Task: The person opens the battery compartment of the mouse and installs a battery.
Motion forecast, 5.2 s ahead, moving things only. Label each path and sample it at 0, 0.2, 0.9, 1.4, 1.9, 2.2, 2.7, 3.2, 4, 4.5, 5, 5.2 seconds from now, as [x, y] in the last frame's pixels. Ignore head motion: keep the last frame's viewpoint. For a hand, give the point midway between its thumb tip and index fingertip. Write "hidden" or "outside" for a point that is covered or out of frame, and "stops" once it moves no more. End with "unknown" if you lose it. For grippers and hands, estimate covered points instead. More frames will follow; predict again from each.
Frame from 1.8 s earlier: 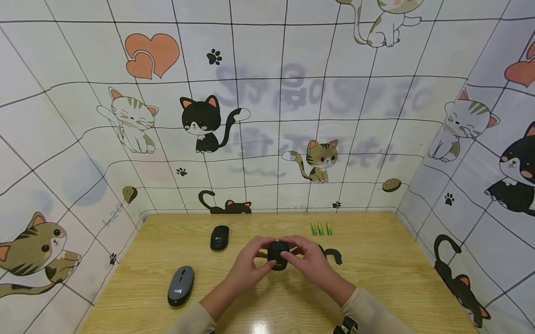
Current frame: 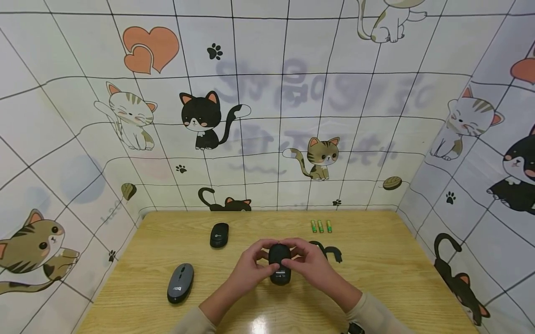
curved black battery cover: [281, 250] [281, 250] [283, 245] [287, 239] [290, 238] [291, 237] [301, 237] [323, 236] [350, 243] [353, 248] stops
right hand: [284, 252] [284, 253] [285, 248] [290, 242] [292, 241] [295, 239] [304, 239] [327, 238] [353, 244] [355, 249] stops

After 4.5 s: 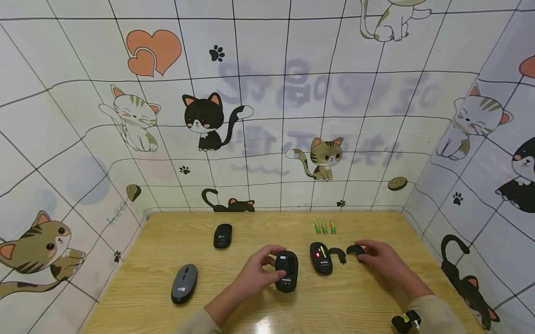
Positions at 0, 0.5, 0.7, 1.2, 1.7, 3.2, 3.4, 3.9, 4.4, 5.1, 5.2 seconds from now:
green battery: [334, 227] [334, 227] [334, 227] [334, 227] [334, 227] [334, 226] [334, 225] [335, 226] [335, 221] [313, 233] [310, 237]
right hand: [359, 250] [360, 252] [360, 253] [360, 253] [359, 246] [334, 227] [336, 227] [338, 229] [338, 221] [317, 231] [314, 233]

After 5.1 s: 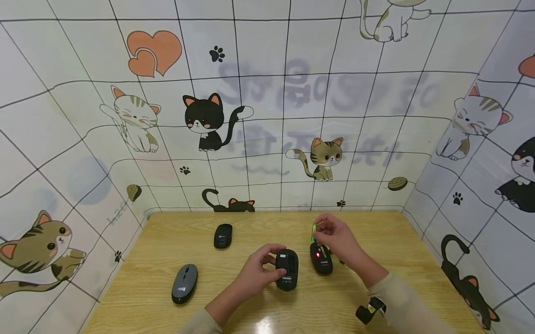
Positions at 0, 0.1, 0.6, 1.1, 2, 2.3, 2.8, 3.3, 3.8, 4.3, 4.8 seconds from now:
green battery: [313, 233] [310, 237] [299, 246] [293, 254] [291, 254] [290, 254] [290, 254] [291, 255] stops
right hand: [317, 231] [314, 233] [302, 244] [294, 251] [292, 256] [291, 255] [292, 256] [294, 256] stops

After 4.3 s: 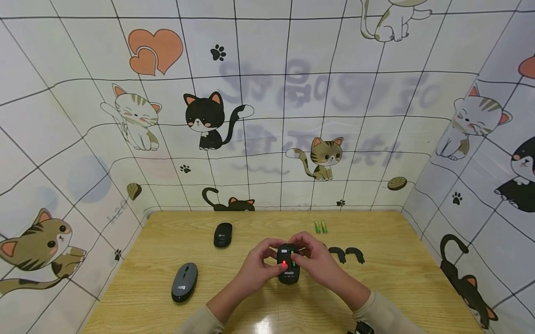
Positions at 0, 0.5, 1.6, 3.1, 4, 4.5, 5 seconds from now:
black wireless mouse: [288, 263] [289, 265] [287, 262] [294, 256] [299, 257] stops
green battery: [293, 257] [293, 258] [292, 256] [298, 251] stops
right hand: [293, 250] [293, 251] [291, 263] [298, 258] [302, 260] stops

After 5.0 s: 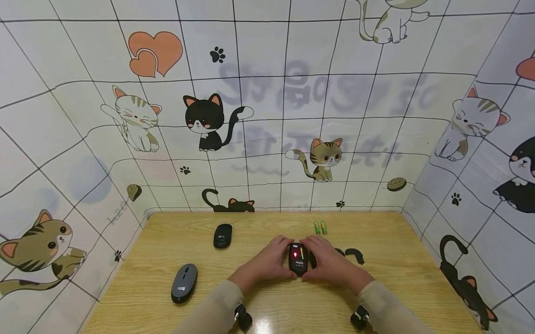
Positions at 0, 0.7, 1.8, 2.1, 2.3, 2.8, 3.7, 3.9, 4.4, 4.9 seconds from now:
left hand: [300, 258] [297, 255] [243, 235] [232, 235] [227, 235] [223, 235] [224, 238] [224, 238] [223, 238] [228, 238]
right hand: [303, 260] [301, 256] [259, 236] [248, 234] [242, 233] [233, 231] [227, 238] stops

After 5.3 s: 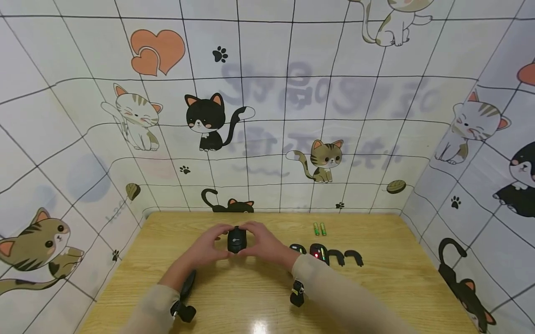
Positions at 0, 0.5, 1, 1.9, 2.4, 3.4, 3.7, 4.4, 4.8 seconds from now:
black mouse with white logo: [237, 240] [251, 242] [263, 244] [282, 251] [287, 255] stops
left hand: [237, 241] [251, 243] [263, 246] [283, 253] [287, 257] [288, 261] [287, 260] stops
right hand: [241, 241] [256, 242] [268, 244] [287, 252] [292, 256] [291, 254] [292, 253] [289, 256] [287, 256]

